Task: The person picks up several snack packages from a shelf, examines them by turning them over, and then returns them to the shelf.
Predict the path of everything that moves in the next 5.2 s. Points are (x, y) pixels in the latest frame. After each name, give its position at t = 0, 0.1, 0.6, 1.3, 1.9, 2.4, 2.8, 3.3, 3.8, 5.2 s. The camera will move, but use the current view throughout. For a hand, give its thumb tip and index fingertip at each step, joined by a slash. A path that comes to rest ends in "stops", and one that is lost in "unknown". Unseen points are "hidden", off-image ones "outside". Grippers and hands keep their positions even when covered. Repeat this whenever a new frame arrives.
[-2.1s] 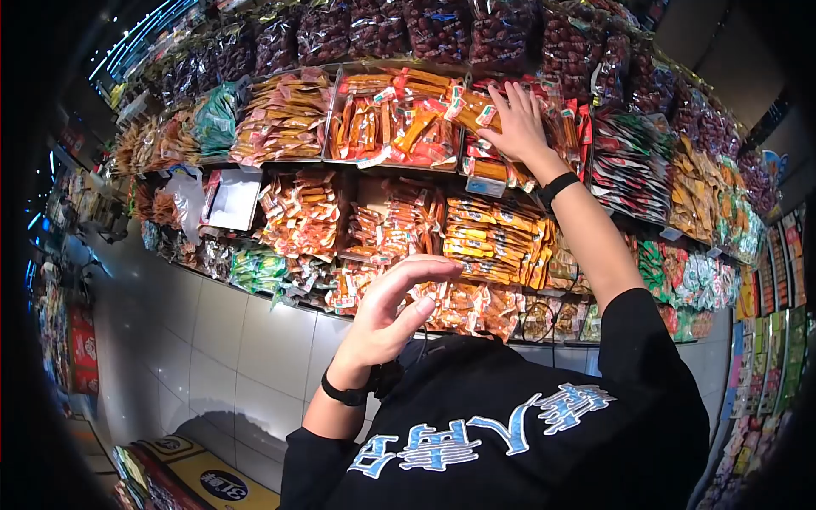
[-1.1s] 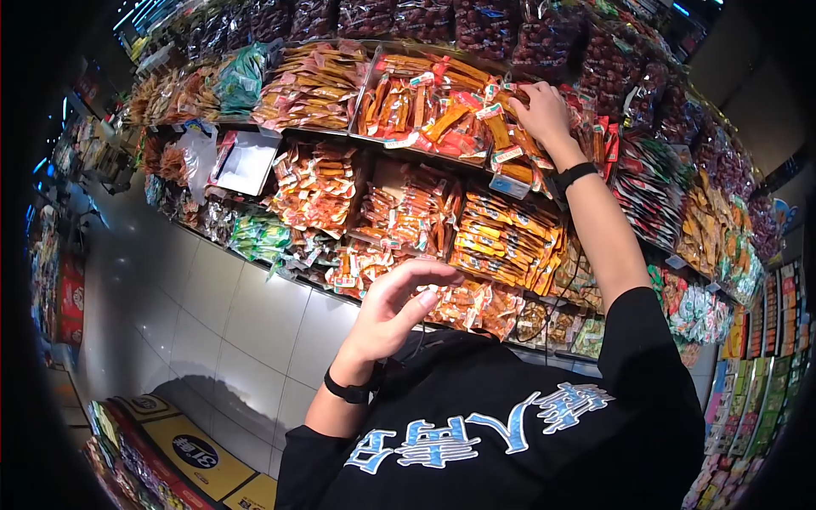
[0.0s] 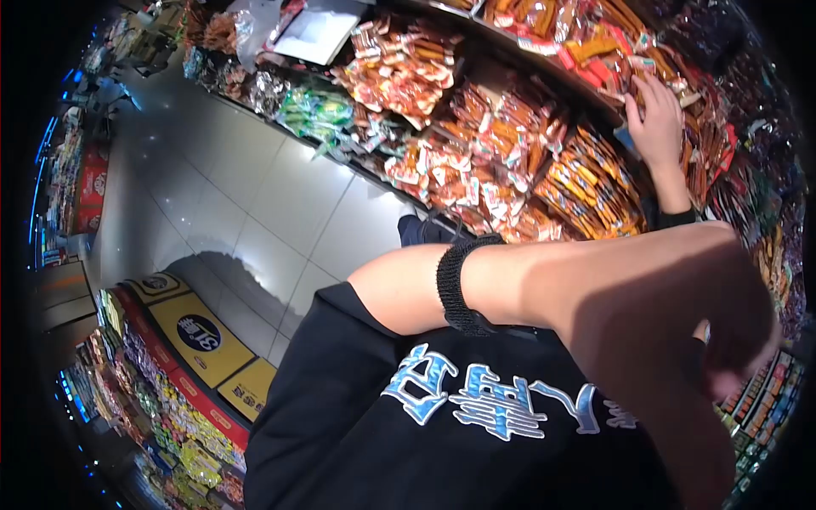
left hand: (666, 476)/(701, 389) (676, 362)/(671, 293) (442, 108)/(441, 113) (402, 93)/(405, 98) (383, 93)/(387, 98) (378, 89)/(383, 94) (378, 90)/(384, 97) (374, 91)/(379, 97) (372, 91)/(377, 97) (366, 92)/(369, 101)
right hand: (632, 95)/(639, 77) (608, 84)/(619, 62) (574, 53)/(575, 39) (583, 58)/(589, 39) (581, 69)/(590, 44) (579, 56)/(589, 30) (569, 52)/(582, 28) (577, 61)/(580, 33) (587, 62)/(580, 34) (529, 120)/(547, 117)

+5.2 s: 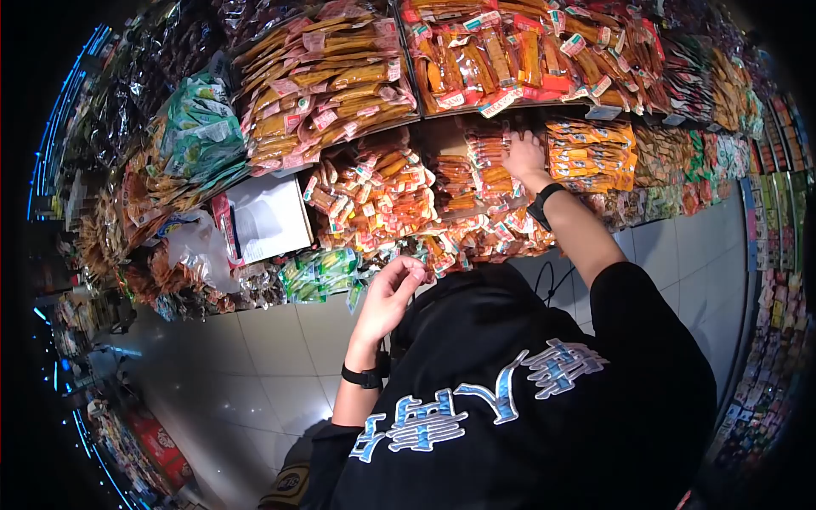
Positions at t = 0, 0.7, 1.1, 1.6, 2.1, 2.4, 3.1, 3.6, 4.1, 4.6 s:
bunch of clear-wrapped orange snack stick packets: hidden (530, 127) (531, 146) (488, 229) (549, 286) (579, 324) (547, 376) (474, 393) (410, 399) (415, 395)
left hand: (419, 271)/(424, 273) (421, 272)/(426, 275) (436, 264)/(440, 266) (469, 229)/(497, 217) (548, 289)/(554, 271) (577, 326)/(579, 306) (551, 385)/(542, 356) (491, 409)/(483, 379) (423, 415)/(414, 382) (428, 409)/(427, 374)
right hand: (506, 151)/(515, 136) (520, 140)/(528, 130) (531, 155)/(529, 144) (501, 249)/(494, 205) (561, 306)/(563, 261) (593, 346)/(590, 314) (587, 374)/(595, 367) (516, 386)/(538, 377) (471, 388)/(478, 387) (484, 379)/(485, 386)

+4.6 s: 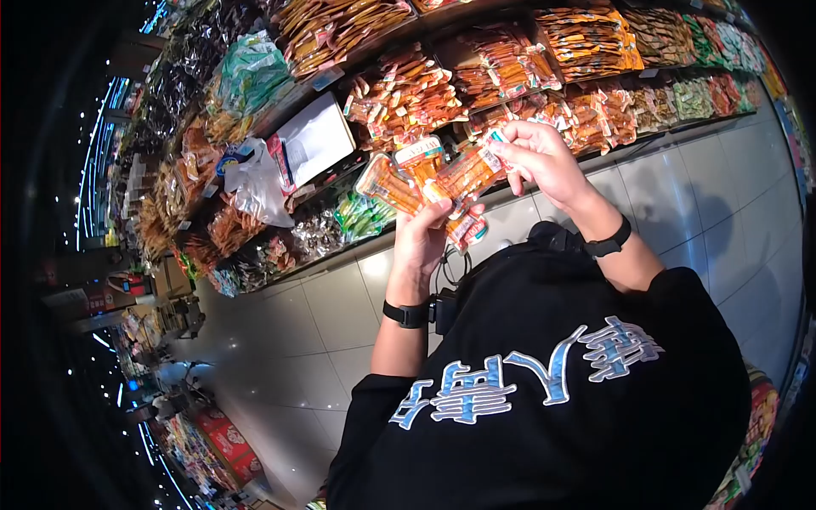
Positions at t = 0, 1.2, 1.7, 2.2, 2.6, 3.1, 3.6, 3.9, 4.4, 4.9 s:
bunch of clear-wrapped orange snack stick packets: (431, 181) (595, 43) (597, 35) (577, 40) (589, 43) (606, 46) (607, 40) (614, 53) (600, 54) (608, 59)
left hand: (448, 199)/(445, 169) (611, 61)/(604, 49) (599, 45)/(604, 50) (567, 33)/(564, 31) (592, 38)/(586, 32) (608, 49)/(597, 39) (608, 44)/(598, 36) (628, 84)/(622, 68) (571, 40)/(571, 42) (576, 34)/(583, 39)
right hand: (497, 146)/(503, 158) outside (608, 9)/(605, 13) (626, 56)/(616, 44) (599, 26)/(594, 20) (605, 15)/(598, 18) (610, 19)/(609, 16) (606, 28)/outside (615, 45)/(603, 33) (609, 60)/(589, 44)

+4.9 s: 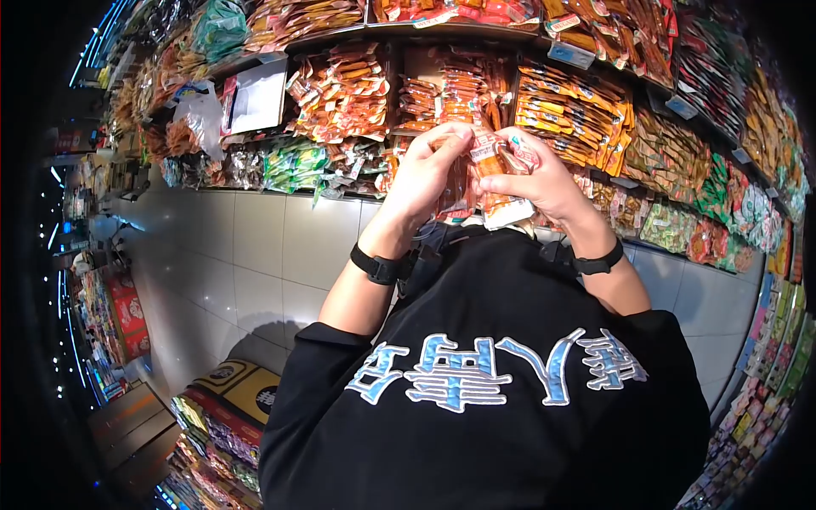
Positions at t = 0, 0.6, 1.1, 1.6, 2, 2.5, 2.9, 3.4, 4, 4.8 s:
bunch of clear-wrapped orange snack stick packets: (491, 176) (483, 162) (506, 138) (537, 136) (516, 125) (501, 144) (494, 123) (520, 57) outside hidden
left hand: (464, 130)/(480, 136) (399, 108)/(428, 103) (429, 117)/(443, 108) (503, 179)/(497, 159) (491, 151)/(498, 136) (493, 165)/(499, 140) (485, 147)/(489, 125) (476, 165)/(476, 139) (401, 162)/(413, 151) (408, 178)/(422, 171)
right hand: (486, 180)/(484, 145) (510, 156)/(502, 134) (522, 126)/(510, 105) (550, 104)/(532, 82) (558, 97)/(529, 89) (525, 108)/(503, 135) (491, 144)/(507, 110) (525, 80)/(540, 46) outside (476, 97)/(469, 85)

